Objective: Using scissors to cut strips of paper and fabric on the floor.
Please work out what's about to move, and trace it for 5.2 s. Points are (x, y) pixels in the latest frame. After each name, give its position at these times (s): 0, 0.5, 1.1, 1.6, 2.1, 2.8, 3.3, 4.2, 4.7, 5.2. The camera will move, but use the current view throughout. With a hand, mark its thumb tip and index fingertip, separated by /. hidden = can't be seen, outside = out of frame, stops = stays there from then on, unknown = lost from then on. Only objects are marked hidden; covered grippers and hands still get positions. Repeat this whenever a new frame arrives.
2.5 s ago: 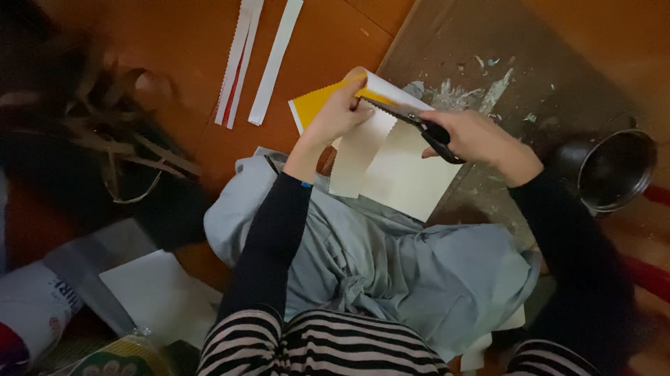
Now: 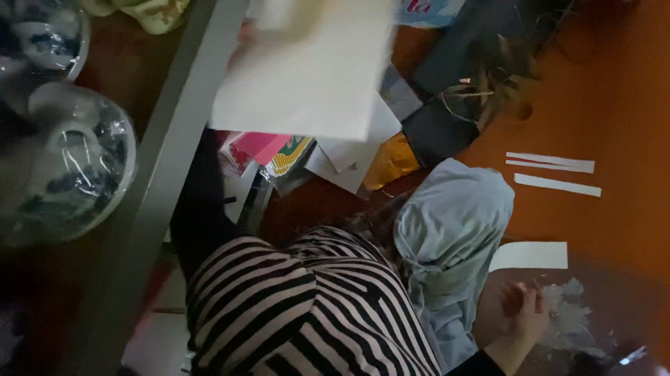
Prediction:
yellow zigzag-edged paper strip with cream back: (529, 256) (529, 256) (529, 256) (504, 248) (515, 272) (553, 319) (541, 348) (554, 332) (530, 330) (536, 317)
right hand: (535, 283)/(534, 279) (544, 295)/(536, 290) (497, 298)/(497, 291) (443, 309)/(446, 307) (548, 300)/(592, 313) outside outside outside outside outside

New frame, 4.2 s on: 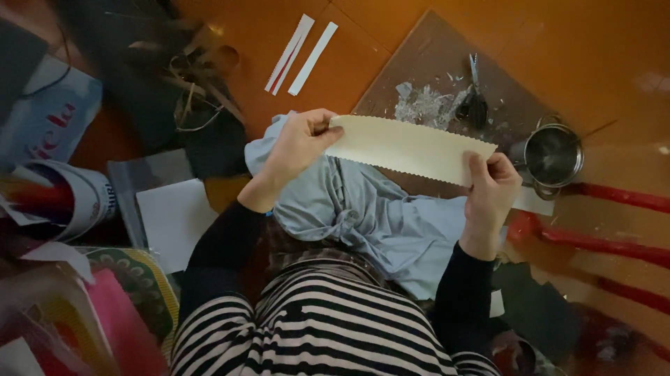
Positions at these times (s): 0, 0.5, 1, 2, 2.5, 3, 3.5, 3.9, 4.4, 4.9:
yellow zigzag-edged paper strip with cream back: (408, 149) (397, 173) (395, 157) (391, 189) (391, 187) (377, 173) (372, 178) (369, 187) (370, 178) (400, 165)
left hand: (341, 131)/(346, 125) (324, 161)/(337, 161) (321, 147)/(327, 149) (297, 189)/(311, 189) (381, 197)/(383, 201) (381, 176)/(380, 179) (374, 168)/(372, 183) (373, 178)/(369, 195) (375, 169)/(371, 185) (376, 176)/(378, 191)
right hand: (479, 154)/(479, 164) (477, 182)/(474, 179) (460, 171)/(454, 175) (462, 185)/(456, 184) (439, 161)/(425, 157) (386, 163)/(384, 161) (383, 164)/(380, 163) (407, 152)/(404, 153) (394, 163)/(391, 164) (379, 170)/(377, 170)

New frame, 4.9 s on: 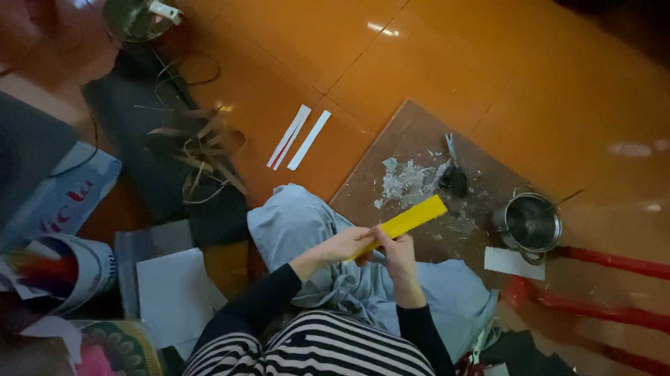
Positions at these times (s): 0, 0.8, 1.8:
yellow zigzag-edged paper strip with cream back: (398, 226) (429, 228) (362, 248)
left hand: (376, 236)/(378, 250) (373, 241)/(376, 255) (358, 211)/(366, 213)
right hand: (378, 230)/(377, 230) (406, 224)/(407, 223) (351, 264)/(355, 269)

